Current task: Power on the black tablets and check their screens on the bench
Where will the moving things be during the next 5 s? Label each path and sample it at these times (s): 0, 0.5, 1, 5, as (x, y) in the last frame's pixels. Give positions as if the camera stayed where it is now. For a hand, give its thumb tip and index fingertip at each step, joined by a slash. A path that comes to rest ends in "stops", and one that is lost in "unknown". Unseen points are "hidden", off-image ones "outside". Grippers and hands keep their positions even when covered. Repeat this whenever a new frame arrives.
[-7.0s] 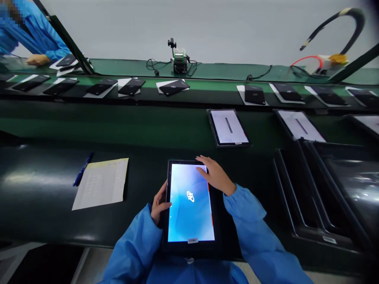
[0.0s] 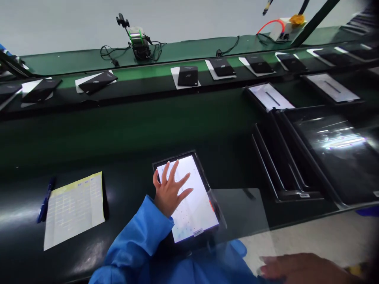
black tablet: (186, 197) (190, 202) (190, 194) (243, 90)
clear protective film: hidden (188, 190) (330, 138) hidden
left hand: (190, 187)/(191, 174) (143, 213)/(146, 195) (186, 226)/(161, 199) (139, 183)/(153, 170)

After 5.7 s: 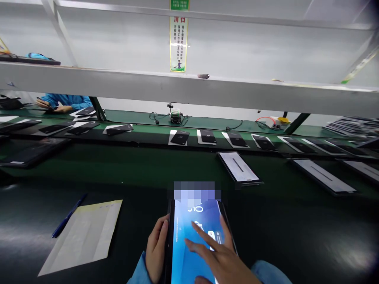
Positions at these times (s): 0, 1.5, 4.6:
black tablet: (198, 241) (197, 235) (228, 266)
left hand: (167, 220)/(170, 215) (179, 236)/(174, 220) (178, 224)/(178, 241)
right hand: (198, 277)/(189, 242) (178, 181)/(177, 184) unknown

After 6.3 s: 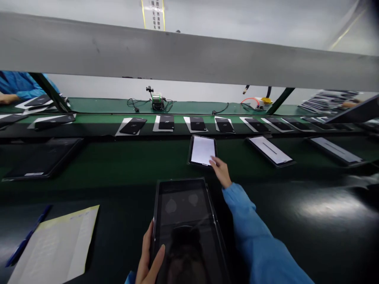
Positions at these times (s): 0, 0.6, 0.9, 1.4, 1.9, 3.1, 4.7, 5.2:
black tablet: (203, 151) (209, 159) stops
black tablet: (187, 233) (187, 252) (182, 259) (181, 256) (179, 259) (180, 261) (191, 264) (199, 264)
left hand: (160, 240)/(153, 222) (162, 244)/(156, 222) (160, 241)/(157, 221) (150, 238)/(158, 224) (178, 236)/(160, 219) (158, 226)/(157, 215) (164, 209)/(157, 192) (166, 210)/(158, 192)
right hand: (212, 161)/(209, 159) (204, 201)/(204, 185) (205, 194)/(205, 181) (163, 180)/(161, 183) (163, 181)/(161, 184) (167, 182)/(166, 186) unknown

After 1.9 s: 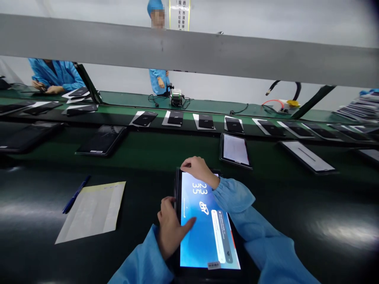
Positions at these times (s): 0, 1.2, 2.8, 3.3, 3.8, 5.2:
black tablet: (205, 220) (207, 219) (219, 223) (227, 225) (223, 224) (220, 147)
left hand: (195, 214)/(179, 199) (179, 202)/(176, 195) (187, 188)/(177, 176) (189, 188)/(178, 176) (186, 190)/(175, 177) (182, 212)/(178, 198)

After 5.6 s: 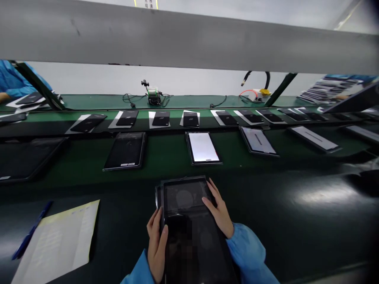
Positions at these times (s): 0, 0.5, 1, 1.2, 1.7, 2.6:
black tablet: (194, 231) (182, 230) (183, 232) (185, 233) stops
left hand: (162, 223)/(160, 209) (153, 231)/(150, 214) (150, 223)/(154, 210) (152, 220)/(154, 206) (153, 218)/(157, 215) (158, 230)/(158, 223)
right hand: (206, 197)/(207, 182) (197, 195)/(196, 181) (196, 199)/(196, 184) (196, 203)/(199, 184) (173, 222)/(190, 186) (163, 183)/(160, 181)

